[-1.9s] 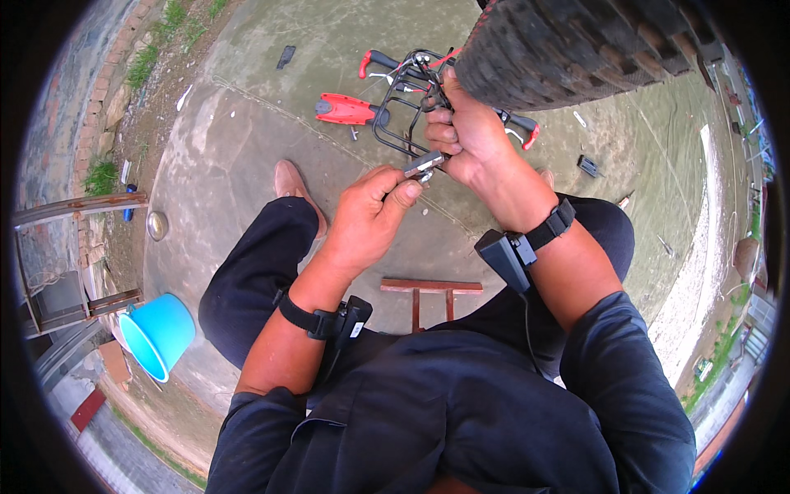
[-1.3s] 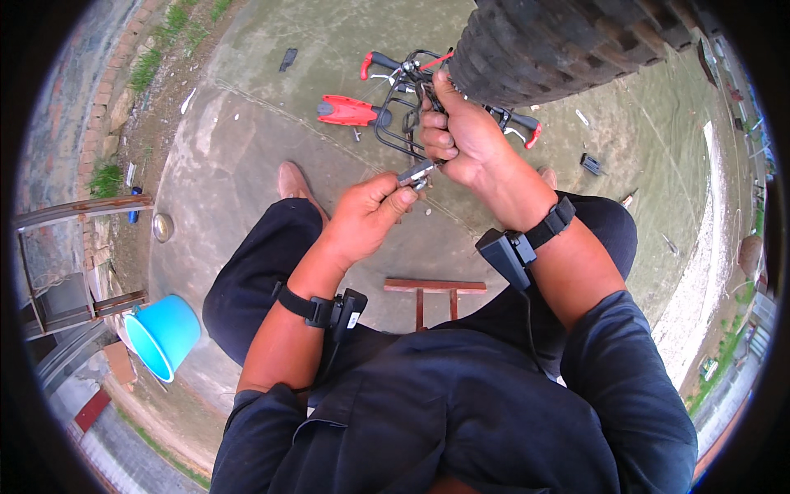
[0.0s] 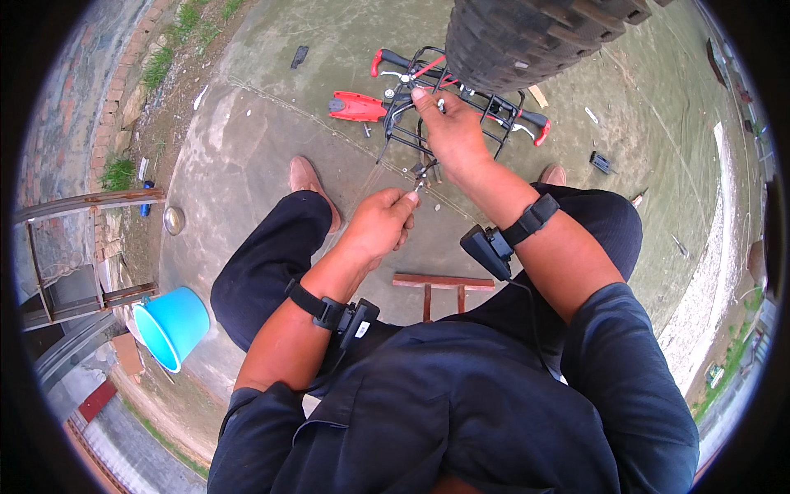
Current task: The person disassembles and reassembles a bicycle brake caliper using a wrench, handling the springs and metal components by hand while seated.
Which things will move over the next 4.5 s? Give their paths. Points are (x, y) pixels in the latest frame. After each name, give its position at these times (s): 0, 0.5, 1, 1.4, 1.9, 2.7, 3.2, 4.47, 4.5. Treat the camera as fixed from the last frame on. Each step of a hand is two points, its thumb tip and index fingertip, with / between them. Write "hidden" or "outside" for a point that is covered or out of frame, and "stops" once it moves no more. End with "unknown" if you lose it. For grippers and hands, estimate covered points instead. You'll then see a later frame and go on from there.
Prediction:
black brake caliper: (423, 133) (423, 132) (434, 126) (446, 111) (439, 104) (438, 103) hidden (433, 107) (433, 107)
silver open-end wrench: (418, 188) (419, 184) (428, 197) (412, 193) (407, 202) (407, 201) (409, 201) (416, 203) (416, 203)
brake pad: (422, 172) (425, 173) (431, 181) (422, 161) (412, 156) stops
left hand: (415, 196)/(420, 209) (419, 194)/(414, 206) (432, 206)/(421, 203) (429, 195)/(430, 196) (409, 169)/(416, 167) (401, 168)/(418, 161) (401, 167)/(422, 162) (410, 165)/(429, 163) (409, 164)/(428, 163)
right hand: (415, 94)/(420, 112) (420, 86)/(423, 115) (438, 87)/(430, 118) (452, 75)/(439, 96) (451, 77)/(443, 94) (455, 70)/(437, 91) unknown

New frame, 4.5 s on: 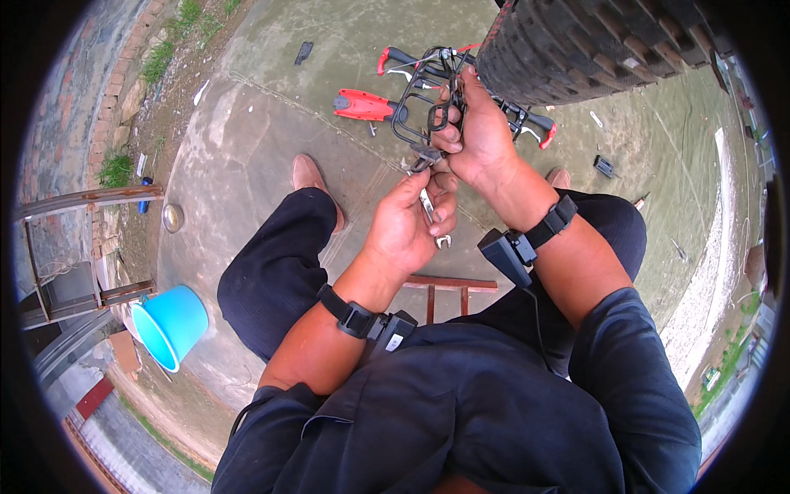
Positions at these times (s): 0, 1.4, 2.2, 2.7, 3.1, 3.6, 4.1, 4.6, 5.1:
black brake caliper: (447, 110) (436, 109) (441, 108) (440, 109) (438, 110) (439, 110) (435, 116) (433, 119) (425, 127)
silver open-end wrench: (428, 207) (413, 204) (418, 207) (417, 205) (415, 205) (414, 203) (412, 199) (410, 199) (403, 199)
left hand: (421, 168)/(441, 167) (413, 175)/(429, 168) (416, 174)/(433, 173) (413, 169)/(432, 170) (412, 169)/(431, 171) (409, 172)/(427, 173) (402, 167)/(427, 163) (400, 165)/(424, 158) (402, 154)/(416, 160)
right hand: (459, 82)/(449, 95) (469, 68)/(428, 97) (471, 68)/(429, 94) (470, 68)/(430, 95) (468, 68)/(429, 96) (468, 68)/(429, 94) (466, 70)/(428, 101) (462, 72)/(427, 101) (452, 77)/(424, 110)

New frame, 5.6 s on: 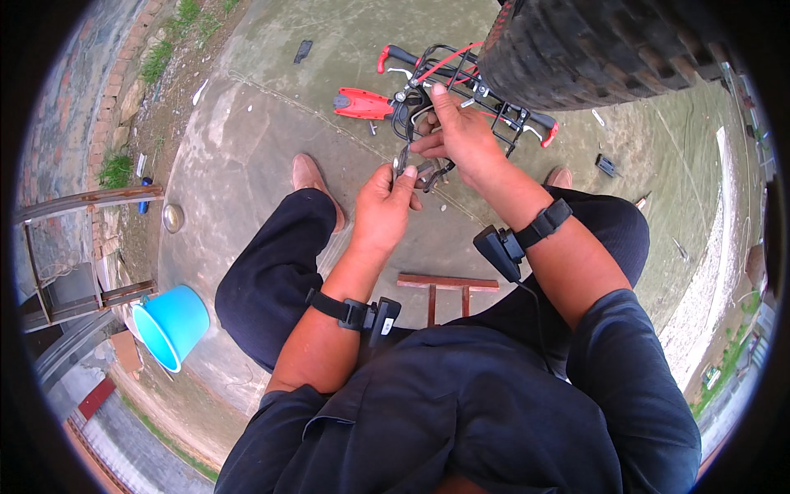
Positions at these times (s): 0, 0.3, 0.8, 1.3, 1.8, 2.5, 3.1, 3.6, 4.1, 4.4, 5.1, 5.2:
black brake caliper: (417, 136) (417, 138) (424, 139) (431, 143) (458, 161) (491, 143) (472, 137) (462, 134) (473, 142) (482, 153) (502, 151) (503, 149)
silver open-end wrench: (395, 170) (362, 173) (326, 174) (350, 195) (407, 195) stops
brake pad: (420, 180) (383, 166) (391, 173) (398, 179) stops
left hand: (412, 170)/(415, 179) (375, 171)/(382, 175) (337, 171)/(338, 171) (356, 186)/(351, 181) (412, 146)/(414, 143) (447, 133)/(445, 114) (433, 124)/(438, 114) (430, 109)/(436, 111) (434, 127)/(436, 120) (449, 132)/(451, 122) (484, 168)/(481, 144) (484, 165)/(482, 136)
right hand: (439, 82)/(424, 116) (438, 85)/(425, 120) (446, 85)/(431, 115) (443, 101)/(439, 120) (469, 137)/(456, 135) (534, 166)/(514, 132) (509, 178)/(505, 144) (505, 159)/(501, 140) (515, 164)/(501, 135) (513, 163)/(502, 140) (496, 129)/(490, 127) (497, 128)/(489, 126)

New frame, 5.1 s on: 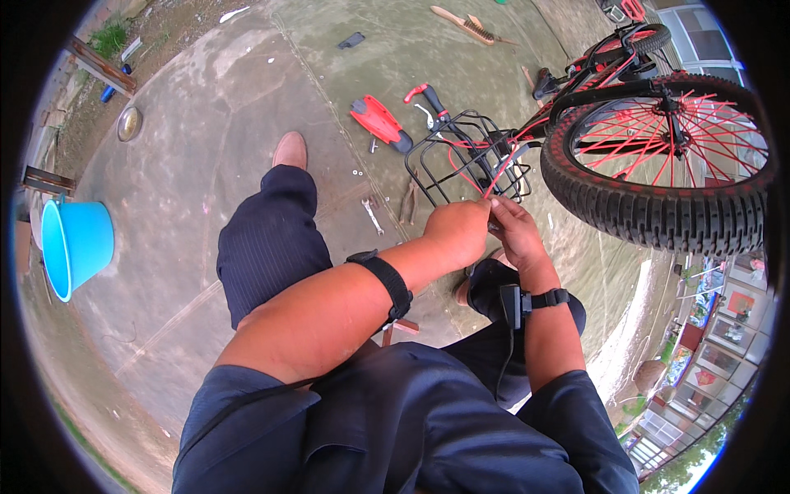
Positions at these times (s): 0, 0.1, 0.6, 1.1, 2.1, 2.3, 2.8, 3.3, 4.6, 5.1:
black brake caliper: (492, 220) (495, 219) (497, 210) (493, 216) hidden hidden (468, 62) (469, 57) (469, 59) (475, 55)
red and black bicycle: (599, 130) (599, 130) (599, 130) (599, 130) (599, 130) (599, 127) (590, 126) (589, 123) stops
left hand: (478, 228)/(482, 207) (482, 225)/(487, 203) (483, 212)/(487, 177) (482, 219)/(481, 183) (475, 126)/(476, 103) (477, 91)/(487, 78) (453, 55)/(476, 46) (454, 49)/(480, 43) (462, 55)/(482, 48) (464, 48)/(491, 42)
right hand: (495, 201)/(485, 196) (495, 201)/(486, 195) (498, 190)/(490, 176) (497, 198)/(487, 184) (534, 179)/(515, 177) (550, 167)/(533, 161) (538, 157)/(526, 148) (530, 157)/(523, 144) (525, 149)/(515, 137) (525, 151)/(519, 143)

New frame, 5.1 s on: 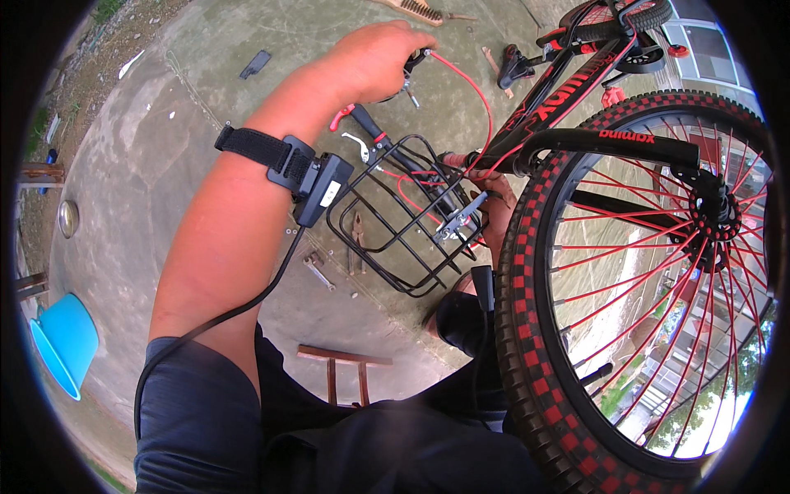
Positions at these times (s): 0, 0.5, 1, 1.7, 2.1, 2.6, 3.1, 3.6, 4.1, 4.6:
black brake caliper: (409, 70) (412, 74) (396, 76) (441, 113) (451, 98) (445, 105) (441, 119) (446, 110) (480, 140) (472, 143)
left hand: (390, 63)/(432, 44) (393, 64)/(434, 43) (383, 67)/(431, 54) (418, 113)/(479, 121) (429, 97)/(488, 95) (420, 91)/(469, 83) (466, 131)/(488, 122) (479, 149)/(493, 144) (473, 166)/(466, 153) (467, 184)/(454, 177)
right hand: (490, 183)/(482, 173) (509, 181)/(500, 181) (517, 180)/(508, 180) (506, 187)/(498, 186) (506, 189)/(499, 187) (508, 192)/(502, 189) (510, 192)/(504, 188) (511, 191)/(505, 185) (512, 194)/(507, 187) (516, 197)/(510, 189)

